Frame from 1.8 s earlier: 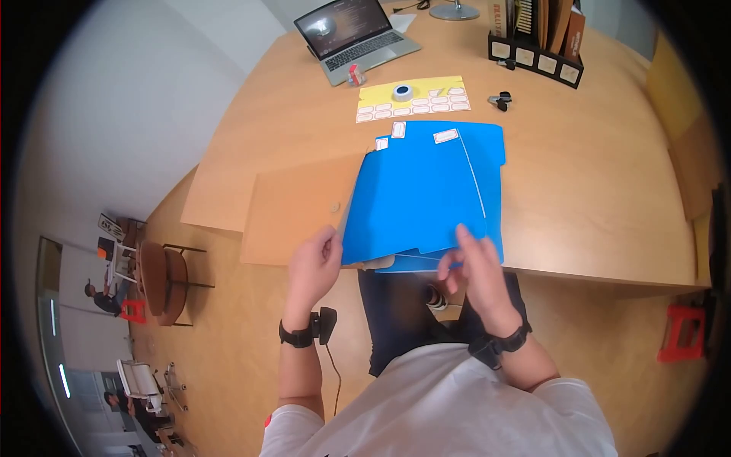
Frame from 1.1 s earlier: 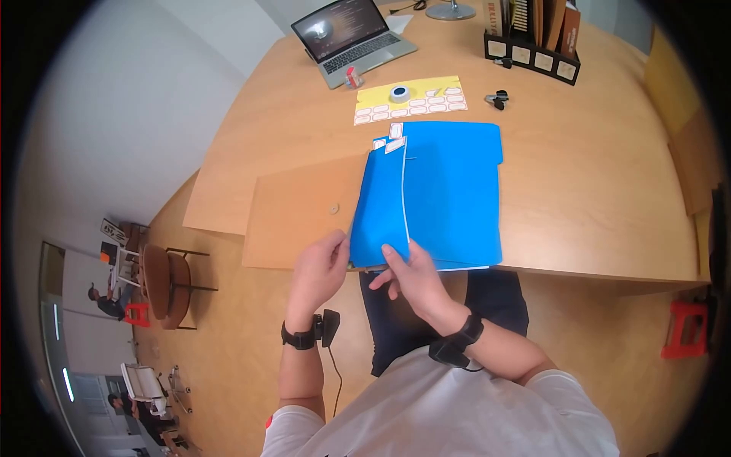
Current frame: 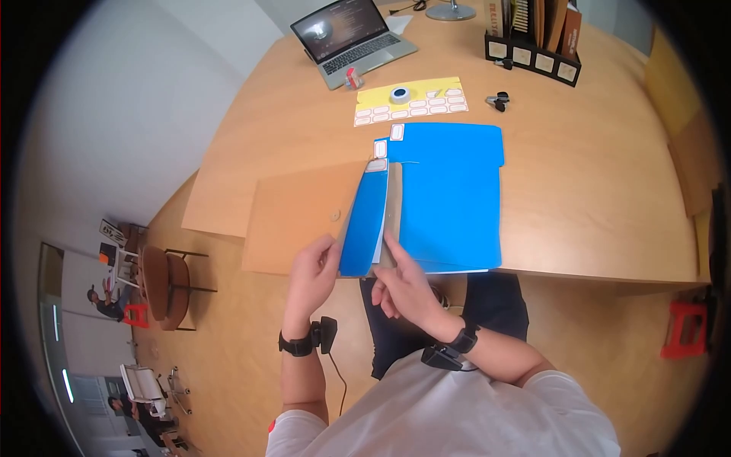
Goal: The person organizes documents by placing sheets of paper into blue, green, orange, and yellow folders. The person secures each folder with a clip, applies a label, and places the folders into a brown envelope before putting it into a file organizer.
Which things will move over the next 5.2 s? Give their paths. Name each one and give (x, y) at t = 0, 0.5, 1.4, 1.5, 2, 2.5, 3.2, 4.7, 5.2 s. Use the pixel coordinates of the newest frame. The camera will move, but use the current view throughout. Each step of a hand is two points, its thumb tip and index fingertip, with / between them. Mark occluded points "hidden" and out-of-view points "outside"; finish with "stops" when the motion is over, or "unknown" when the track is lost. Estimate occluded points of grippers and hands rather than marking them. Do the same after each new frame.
blue labeled folder: (364, 222) (349, 247) hidden hidden hidden hidden hidden hidden hidden
blue labeled folder: (442, 197) (442, 197) (454, 192) (463, 192) (473, 200) (465, 213) (453, 205) (445, 209) (441, 206)
left hand: (336, 244)/(333, 261) (338, 250)/(335, 262) (349, 255)/(344, 264) (355, 253)/(346, 263) (356, 249)/(344, 260) (372, 253)/(359, 248) (416, 285)/(443, 259) (334, 240)/(328, 253) (337, 243)/(330, 255)
right hand: (379, 270)/(388, 234) (363, 272)/(359, 241) (501, 200)/(512, 186) (516, 201)/(525, 192) (531, 218)/(545, 208) (514, 212)/(532, 205) (517, 215)/(531, 221) (520, 202)/(516, 203) (506, 207)/(501, 210)

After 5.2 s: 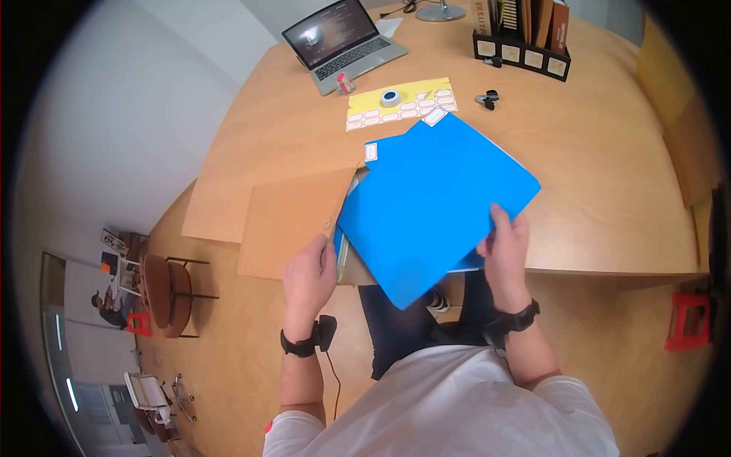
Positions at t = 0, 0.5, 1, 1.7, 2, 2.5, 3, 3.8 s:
blue labeled folder: (432, 206) (415, 199) (413, 196) (415, 195) (404, 201) (385, 207) (359, 214) (355, 215)
left hand: (330, 245)/(324, 257) (353, 289)/(351, 269) (351, 288)/(346, 276) (342, 284)/(343, 285) (345, 276)/(337, 268) (336, 256)/(330, 263) stops
right hand: (496, 203)/(490, 207) (444, 223)/(435, 216) (431, 222)/(422, 221) (430, 222)/(417, 224) (398, 245)/(390, 241) (410, 238)/(403, 236) (359, 249)/(358, 240) (351, 257)/(363, 235)

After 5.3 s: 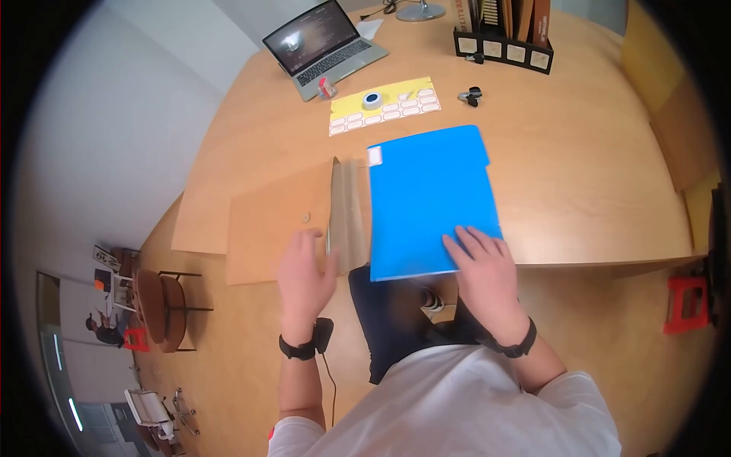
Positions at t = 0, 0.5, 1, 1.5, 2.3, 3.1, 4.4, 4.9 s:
brown string-tie envelope: (289, 221) (289, 221) (289, 221) (289, 221) (289, 221) (269, 232) (263, 236) (254, 239)
blue labeled folder: (432, 203) (422, 217) (405, 264) (392, 309) (448, 210) (397, 214) (376, 218) (348, 221)
left hand: (330, 246)/(321, 235) (351, 267)/(370, 246) (318, 270)/(323, 257) (304, 275)/(306, 266) (329, 235)/(323, 234) (309, 256)/(307, 265) stops
right hand: (463, 266)/(451, 237) (448, 286)/(447, 258) (535, 209)/(526, 194) (519, 239)/(498, 227) (535, 214)/(521, 199) (466, 204)/(453, 193) (428, 216)/(417, 204) (365, 247)/(364, 224)

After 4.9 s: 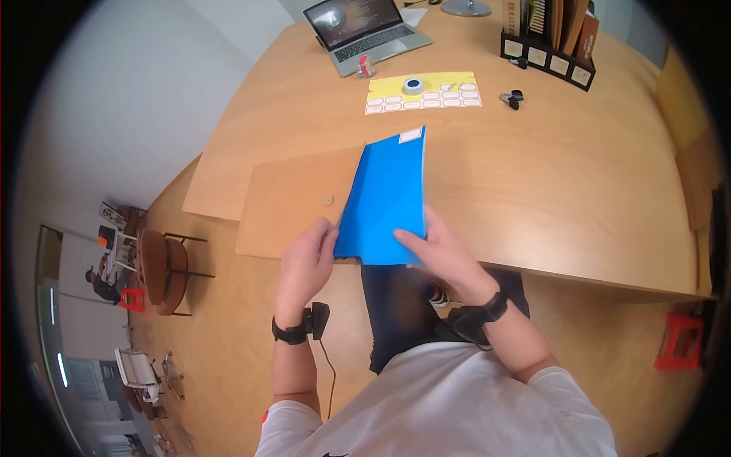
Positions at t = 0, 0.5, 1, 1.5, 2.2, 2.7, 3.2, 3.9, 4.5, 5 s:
brown string-tie envelope: (295, 203) (290, 203) (294, 200) (303, 196) (306, 192) (305, 190) (308, 194) (313, 191) (443, 143) (546, 82)
blue labeled folder: (384, 201) (368, 203) (364, 197) (369, 190) (370, 185) (364, 191) hidden hidden hidden hidden
left hand: (332, 230)/(329, 237) (330, 231)/(329, 237) (333, 226)/(330, 233) (344, 260)/(346, 247) (354, 249)/(353, 248) (335, 255)/(319, 204) (327, 249)/(323, 208) (337, 223)/(341, 186) (350, 118)/(331, 89) (393, 45)/(389, 22)
right hand: (397, 231)/(397, 208) (365, 246)/(371, 211) (356, 231)/(373, 192) (366, 229)/(379, 181) (368, 232)/(381, 187) (373, 228)/(366, 208) (360, 235)/(346, 225) (381, 224)/(386, 206) (488, 116)/(472, 103) (573, 52)/(568, 25)

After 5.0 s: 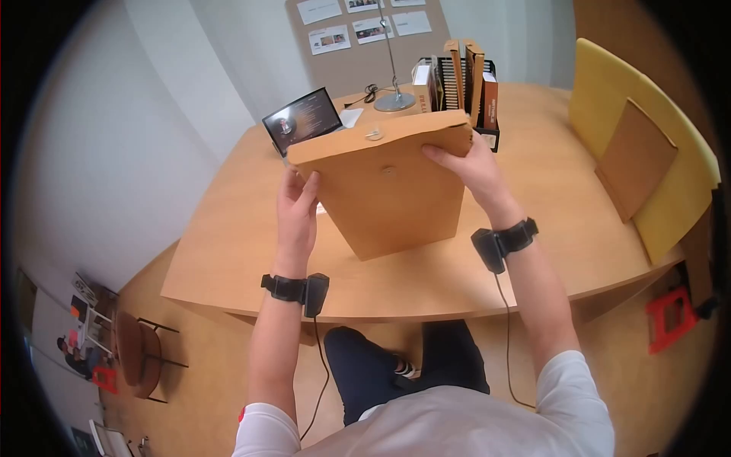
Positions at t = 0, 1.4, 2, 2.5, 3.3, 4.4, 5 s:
brown string-tie envelope: (388, 186) (388, 196) (395, 260) (382, 258) (403, 267) stops
left hand: (314, 175)/(312, 156) (312, 158)/(315, 147) (327, 183)/(339, 184) (331, 190)/(337, 192) (375, 214)/(386, 205) (370, 223)/(383, 199) (368, 223)/(378, 195)
right hand: (427, 147)/(430, 123) (447, 128)/(447, 104) (442, 160)/(420, 165) (422, 146)/(422, 155) (419, 245)/(415, 238) (393, 202)/(398, 204) (379, 243)/(385, 242)

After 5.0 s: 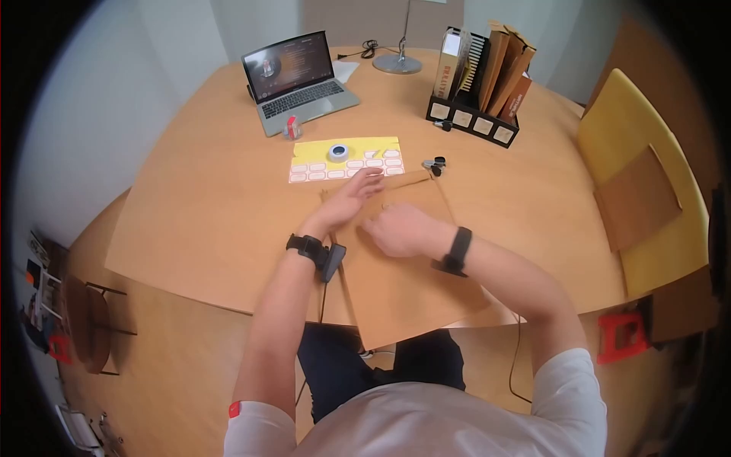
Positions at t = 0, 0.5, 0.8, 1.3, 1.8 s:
brown string-tie envelope: (407, 265) (408, 257) (399, 259) (417, 268) (517, 190)
left hand: (365, 205)/(383, 173) (361, 185)/(366, 166) (322, 212)/(317, 189) (363, 244)/(348, 212) (329, 180)/(333, 171)
right hand: (380, 234)/(385, 232) (403, 183)/(408, 180) (465, 200)/(471, 180) (467, 256)/(453, 248) (555, 206)/(547, 194)

